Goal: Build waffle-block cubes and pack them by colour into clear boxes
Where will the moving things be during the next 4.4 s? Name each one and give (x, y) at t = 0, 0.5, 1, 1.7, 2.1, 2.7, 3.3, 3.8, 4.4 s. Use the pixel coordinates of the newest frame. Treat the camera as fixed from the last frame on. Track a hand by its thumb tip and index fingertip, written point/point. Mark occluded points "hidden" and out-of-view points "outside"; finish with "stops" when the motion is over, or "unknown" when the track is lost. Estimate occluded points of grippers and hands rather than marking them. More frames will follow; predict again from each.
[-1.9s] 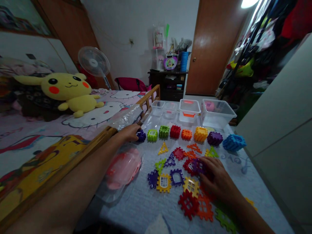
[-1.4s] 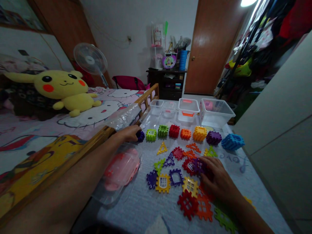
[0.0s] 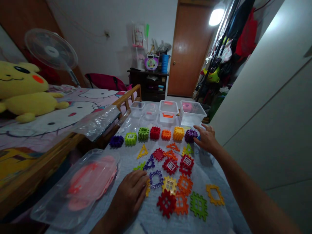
dark blue square frame tile: (156, 179) (156, 179) (156, 179) (156, 178) (158, 175) (172, 172) (173, 169) (173, 170) (170, 172)
left hand: (145, 187)/(150, 179) (136, 180)/(144, 172) (132, 177)/(140, 172) (148, 173)/(152, 165) (151, 169)/(152, 162) (150, 165)/(155, 158) (146, 164)/(150, 158) (148, 165)/(152, 160) (164, 181)/(172, 162)
right hand: (195, 137)/(193, 128) (175, 173)/(172, 169) (173, 172)/(168, 167) (158, 190)/(157, 178) (161, 180)/(159, 175) (176, 162)/(173, 158) (175, 175)/(173, 162) (177, 175)/(172, 163) (174, 166)/(172, 166)

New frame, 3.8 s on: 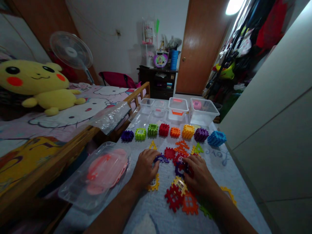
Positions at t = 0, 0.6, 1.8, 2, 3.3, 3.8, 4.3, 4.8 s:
dark blue square frame tile: (182, 168) (180, 169) (118, 134) (122, 134) (127, 133) stops
dark blue solid square tile: hidden (140, 179) (140, 179) (140, 179) (140, 179) (140, 179) (143, 180) (149, 167)
left hand: (158, 161)/(161, 156) (173, 177)/(181, 159) (117, 140)/(121, 131) (121, 140)/(124, 132) (124, 141)/(130, 131) (128, 142)/(134, 129) (141, 193)/(147, 179) (147, 171)/(152, 159)
right hand: (186, 173)/(181, 160) (184, 164)/(182, 164) (188, 162)/(186, 161) stops

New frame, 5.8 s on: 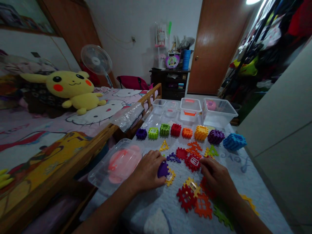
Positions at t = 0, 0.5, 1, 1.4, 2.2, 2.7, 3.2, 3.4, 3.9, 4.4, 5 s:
dark blue solid square tile: (162, 170) (140, 130) (142, 131) (141, 131) (141, 131) (141, 131) hidden hidden hidden hidden hidden
dark blue triangle tile: (173, 158) (173, 158) (173, 158) (173, 158) (176, 158) (144, 138) (141, 129) stops
left hand: (163, 178)/(167, 164) (139, 135)/(143, 128) (140, 136)/(145, 128) (154, 146)/(161, 138) (169, 160)/(174, 155) (142, 143)/(147, 137) (138, 131)/(140, 129) (138, 132)/(140, 130) (142, 131)/(142, 127) (177, 173)/(176, 161) (177, 170)/(179, 163)
right hand: (202, 165)/(199, 165) (202, 165)/(199, 165) (202, 164)/(199, 164) (205, 163)/(202, 163) (223, 154)/(221, 153) (220, 156)/(218, 154) (217, 158)/(214, 157) (216, 158)/(214, 156) (215, 158)/(212, 157) (216, 162)/(211, 158) (196, 167)/(195, 168)

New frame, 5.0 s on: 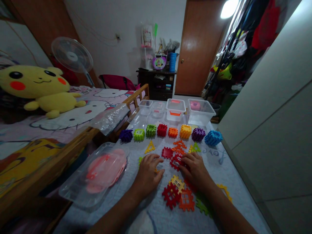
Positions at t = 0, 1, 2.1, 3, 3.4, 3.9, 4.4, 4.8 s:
red tile with white window: (178, 161) (173, 162) (177, 162) (178, 162) (177, 163) (181, 160) (172, 166) (171, 166)
lime green triangle tile: (141, 160) (141, 160) (141, 160) (141, 160) (141, 160) (141, 160) (148, 155) (148, 155)
left hand: (162, 169)/(164, 162) (172, 165)/(172, 161) (158, 156)/(162, 155) (164, 164)/(168, 157) (170, 174)/(174, 161) (168, 173)/(172, 161) (152, 154)/(156, 150) (150, 153)/(154, 150)
right hand: (180, 165)/(180, 165) (177, 168)/(174, 164) (175, 169)/(176, 159) (182, 157)/(181, 150) (179, 167)/(177, 158) (184, 165)/(180, 154) (177, 171)/(170, 162) (173, 172)/(171, 165)

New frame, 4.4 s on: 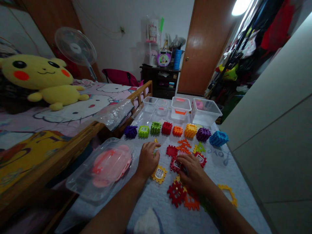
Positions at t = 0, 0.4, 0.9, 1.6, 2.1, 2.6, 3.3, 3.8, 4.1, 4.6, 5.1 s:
red tile with white window: (177, 164) (176, 165) (176, 165) (170, 124) stops
red tile with white window: (200, 159) (200, 159) (200, 159) (200, 159) (200, 159) (200, 159) (199, 158) (182, 162) stops
red square frame tile: (175, 167) (174, 168) (175, 168) (169, 126) (167, 126) hidden hidden hidden hidden hidden hidden
right hand: (182, 170)/(176, 160) (178, 170)/(176, 164) (178, 172)/(174, 160) (170, 127)/(170, 120) (167, 128)/(168, 120) (173, 124)/(173, 118) (200, 163)/(200, 156) (185, 168)/(181, 158) (191, 163)/(189, 159) (197, 167)/(193, 159) (196, 160)/(194, 156)

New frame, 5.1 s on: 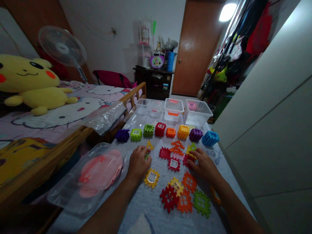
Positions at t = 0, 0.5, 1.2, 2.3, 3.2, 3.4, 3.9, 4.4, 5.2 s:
red tile with white window: (174, 164) (174, 164) (173, 166) (161, 125) hidden hidden hidden hidden hidden
red square waffle tile: (189, 161) (188, 161) (174, 163) (162, 123) (161, 125) stops
red solid square tile: (165, 153) (165, 153) (165, 153) (165, 153) (164, 153) (165, 155) (167, 161) stops
red four-pane square tile: (169, 198) (169, 198) (169, 198) (169, 198) (169, 198) (169, 198) (169, 198) (168, 199) (166, 159)
right hand: (188, 161)/(187, 157) (186, 165)/(185, 157) (173, 169)/(171, 157) (159, 127)/(161, 119) (169, 163)/(165, 160) (168, 161)/(166, 163) (172, 158)/(169, 159) (171, 218)/(163, 193) (162, 164)/(168, 158)

